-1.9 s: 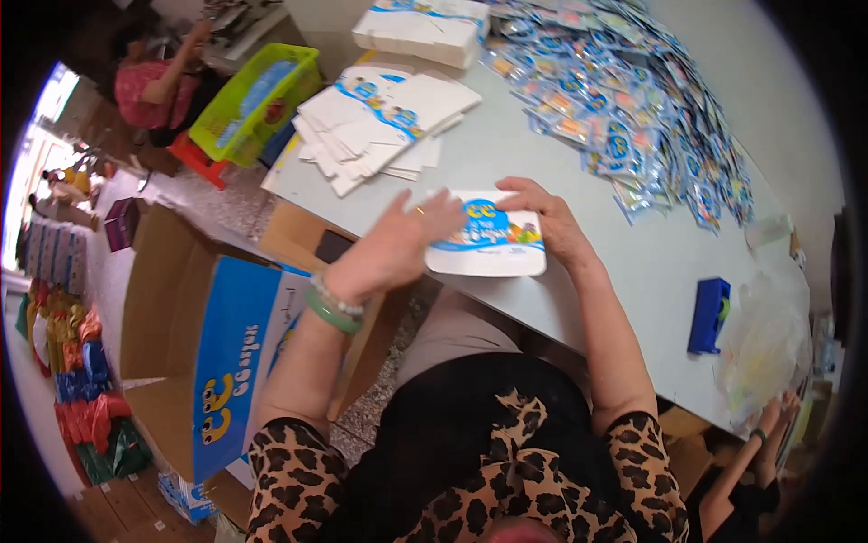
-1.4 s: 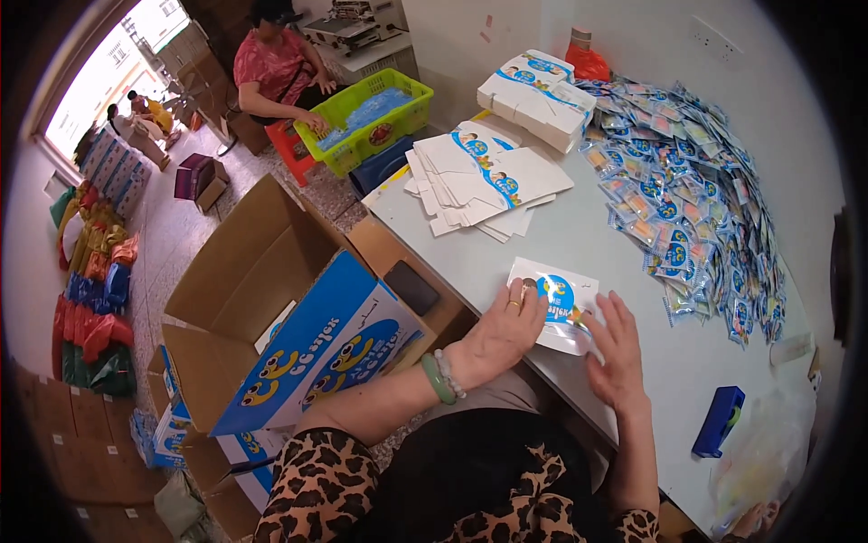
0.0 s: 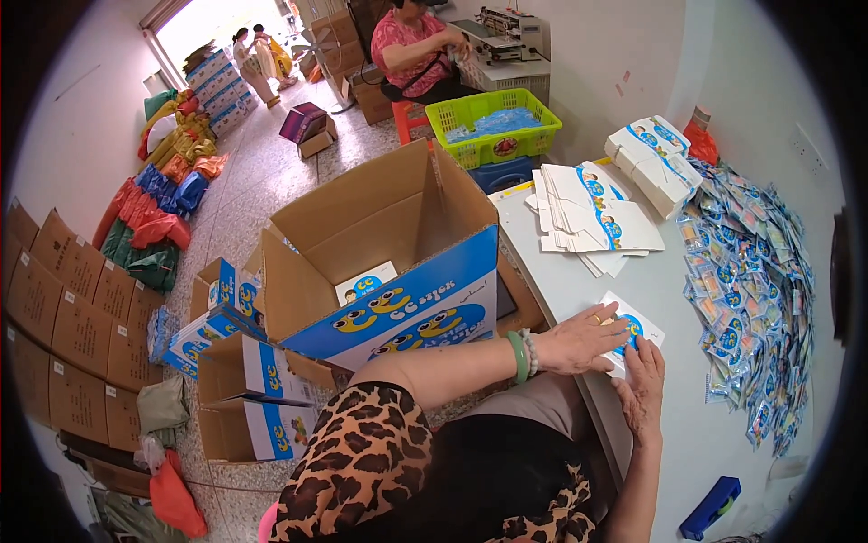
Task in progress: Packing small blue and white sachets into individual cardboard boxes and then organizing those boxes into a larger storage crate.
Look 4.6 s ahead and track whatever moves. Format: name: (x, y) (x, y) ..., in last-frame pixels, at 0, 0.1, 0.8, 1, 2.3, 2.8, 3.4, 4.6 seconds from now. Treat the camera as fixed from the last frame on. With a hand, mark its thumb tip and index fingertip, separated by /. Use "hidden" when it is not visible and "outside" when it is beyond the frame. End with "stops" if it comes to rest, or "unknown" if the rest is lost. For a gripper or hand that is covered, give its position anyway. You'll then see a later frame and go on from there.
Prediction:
left hand: (601, 374)/(628, 334) (602, 370)/(628, 333) (605, 358)/(618, 342) (603, 352)/(614, 340) (580, 346)/(596, 340) (588, 352)/(596, 346) (582, 366)/(614, 338) (589, 361)/(625, 322)
right hand: (615, 381)/(629, 349) (617, 378)/(629, 346) (623, 367)/(628, 349) (626, 368)/(628, 349) (624, 372)/(624, 355) (624, 372)/(624, 355) (618, 377)/(620, 360) (609, 373)/(615, 359)

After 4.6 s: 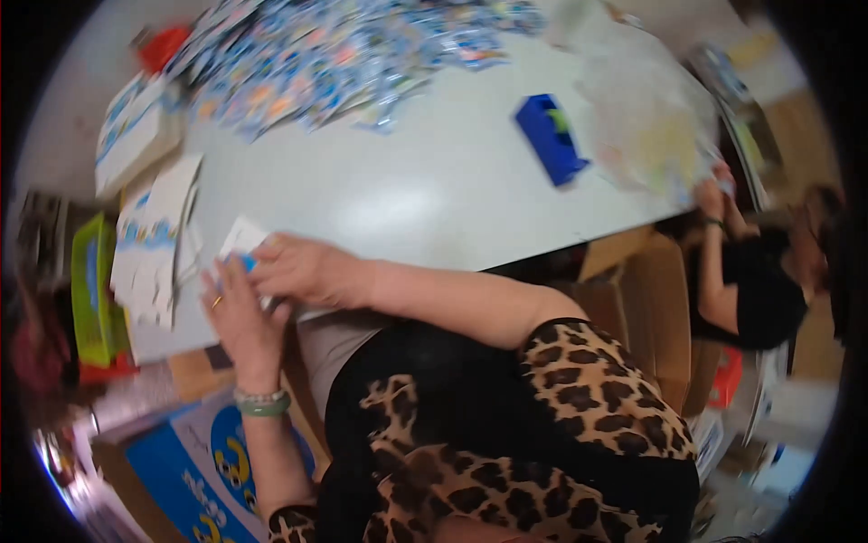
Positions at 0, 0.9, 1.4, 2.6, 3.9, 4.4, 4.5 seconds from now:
filled white and blue printed box: (247, 258) (248, 254) hidden (247, 253) (239, 248) (231, 250) (231, 250)
left hand: (281, 302)/(237, 258) (264, 272)/(233, 240) unknown
right hand: (287, 295)/(270, 289) (589, 148)/(584, 149) (579, 155)/(576, 155) (589, 176)/(586, 179) (270, 258)/(276, 260) stops

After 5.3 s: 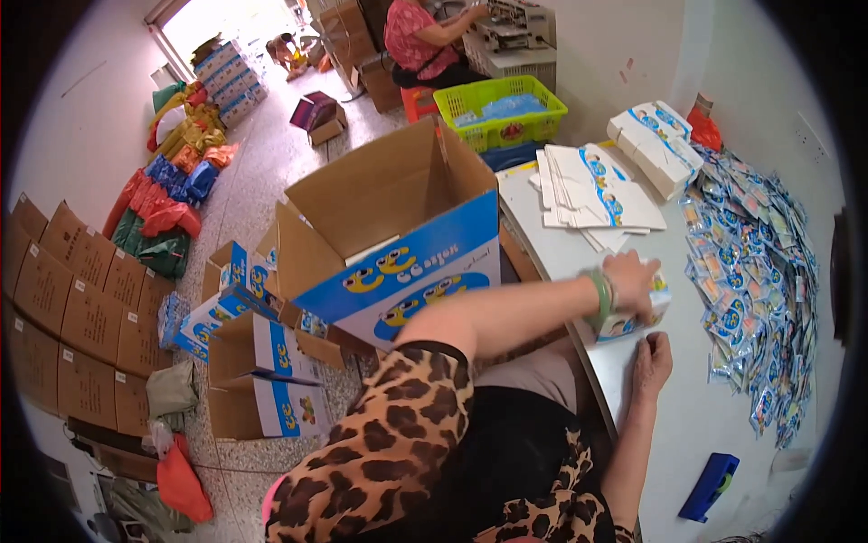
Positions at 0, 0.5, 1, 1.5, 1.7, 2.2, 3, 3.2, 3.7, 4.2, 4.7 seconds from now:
filled white and blue printed box: (632, 301) (448, 167) (419, 223) (431, 227) (436, 232) (431, 255) hidden hidden hidden hidden hidden
bunch of blue and white sachets: hidden hidden hidden hidden hidden hidden (736, 334) (736, 334) (736, 334) (718, 324) (686, 368)
left hand: (642, 324)/(652, 265) (467, 161)/(505, 116) (428, 227)/(436, 179) (435, 252)/(446, 201) (444, 255)/(454, 206) (421, 292)/(414, 252) (402, 145)/(410, 141) (538, 134)/(550, 123) (668, 305)/(677, 285) (697, 297)/(707, 276) (646, 379)/(661, 346)
right hand: (645, 342)/(647, 344) (652, 354)/(652, 358) (661, 362)/(661, 364) (661, 367)/(661, 369) (659, 366)/(658, 367) (646, 368)/(645, 365) (691, 430)/(701, 421) (708, 469)/(715, 465) (727, 377)/(742, 371) (712, 333)/(725, 321) (680, 403)/(693, 390)

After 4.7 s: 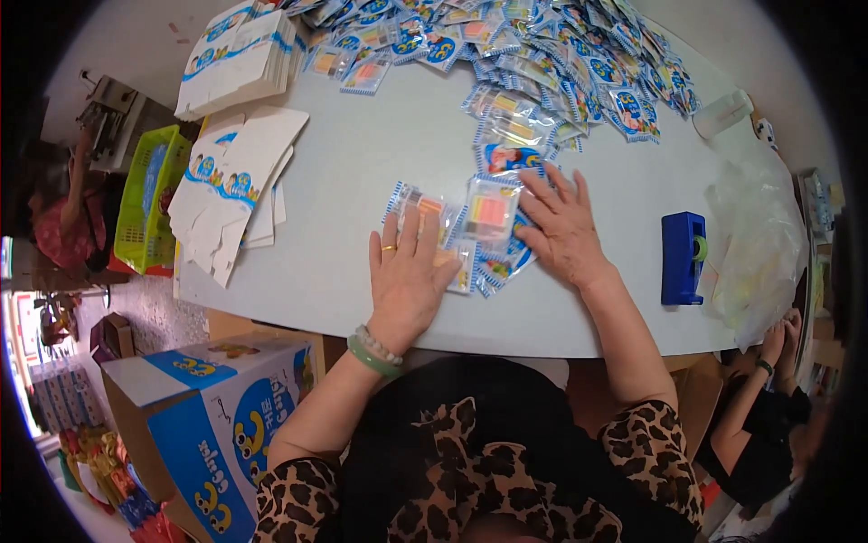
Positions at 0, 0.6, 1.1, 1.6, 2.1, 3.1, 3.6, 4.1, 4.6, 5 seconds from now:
folding white and blue box blank: (237, 183) (237, 183) (237, 183) (243, 160) (133, 170) (376, 219) (339, 282) (377, 305) (367, 326) (358, 319)
bunch of blue and white sachets: (468, 231) (450, 254) (470, 232) (512, 158) (510, 159) (512, 202) stops
left hand: (452, 262)/(428, 215) (370, 328)/(366, 322) (351, 307)/(347, 293) (286, 174)/(255, 159) (121, 221)/(125, 213) (335, 285)/(353, 288) (424, 328)/(408, 288) (419, 314)/(409, 293) (412, 372)/(399, 370) (378, 368)/(368, 364)
right hand: (520, 230)/(520, 198) (426, 311)/(396, 292) (460, 242)/(456, 206) (493, 165)/(495, 146) (506, 166)/(506, 151) (474, 232)/(456, 212) (446, 277)/(415, 254) (460, 258)/(434, 235) (449, 254)/(449, 261) (427, 275)/(428, 282)

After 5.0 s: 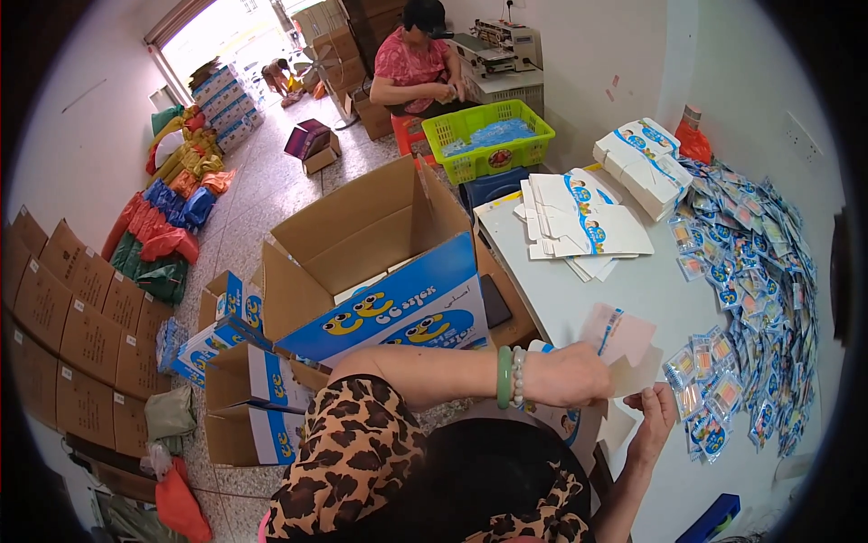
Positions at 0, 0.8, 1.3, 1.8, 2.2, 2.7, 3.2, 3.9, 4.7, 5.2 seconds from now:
folding white and blue box blank: (608, 369) (658, 337) (634, 340) (634, 355) (638, 350) (639, 338) (626, 345) (617, 355) (607, 382) (625, 325)
left hand: (584, 402)/(584, 394) (630, 385)/(622, 374) (609, 358)/(605, 356) (600, 362)/(596, 349) (607, 342)/(597, 328) (608, 367)/(607, 342) (595, 356)/(597, 348) (605, 319)/(615, 302) (604, 352)/(607, 336) (566, 382)/(591, 379)
right hand: (649, 389)/(641, 394) (651, 401)/(655, 394) (650, 385)/(647, 367) (642, 401)/(644, 397) (643, 397)/(656, 384) (631, 393)/(630, 374) (647, 364)/(660, 344) (626, 384)/(636, 363) (648, 403)/(651, 401) (636, 390)/(650, 368)

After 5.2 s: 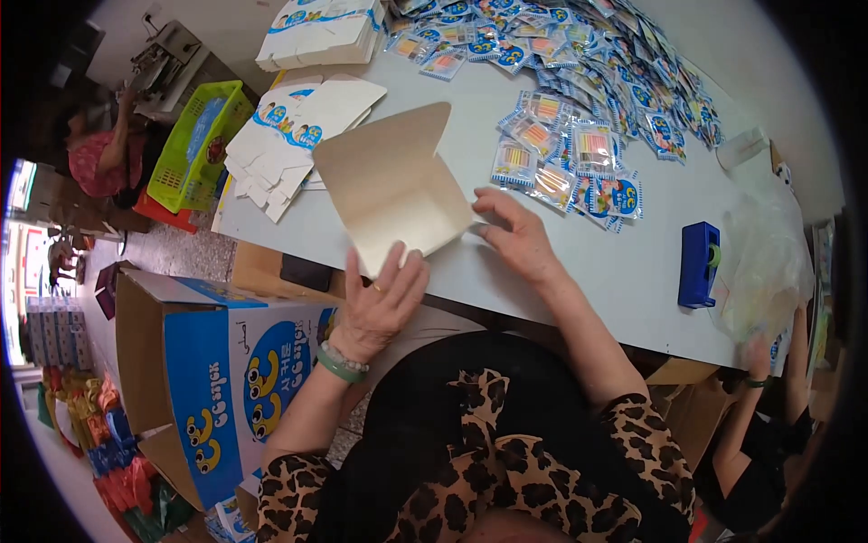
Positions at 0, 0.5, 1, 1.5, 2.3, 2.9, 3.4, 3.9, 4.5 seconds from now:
folding white and blue box blank: (397, 197) (376, 142) stops
bunch of blue and white sachets: (563, 160) (563, 160) (527, 200) (522, 237) (501, 226) (473, 246) (457, 246) (462, 251) (494, 235)
blue and white sachet: (594, 148) (594, 148) (594, 148) (538, 170) (552, 162) stops
blue and white sachet: hidden hidden hidden hidden (572, 244) (571, 214) (543, 248) hidden hidden
blue and white sachet: hidden hidden hidden hidden hidden (530, 239) (511, 256) (533, 246) hidden
left hand: (406, 291)/(421, 271) (375, 231)/(369, 203) (455, 237)/(443, 218) (477, 215)/(469, 204) (467, 200)/(463, 193) (465, 230)/(468, 215) (446, 238)/(455, 213) (458, 226)/(466, 216) (469, 215)/(489, 209)
right hand: (481, 231)/(476, 199) (460, 236)/(451, 201) (510, 238)/(511, 206) (530, 189)/(538, 182) (507, 230)/(519, 211) (551, 253)/(548, 223) (558, 249)/(560, 233) (545, 261)/(546, 243) (508, 225)/(514, 221)

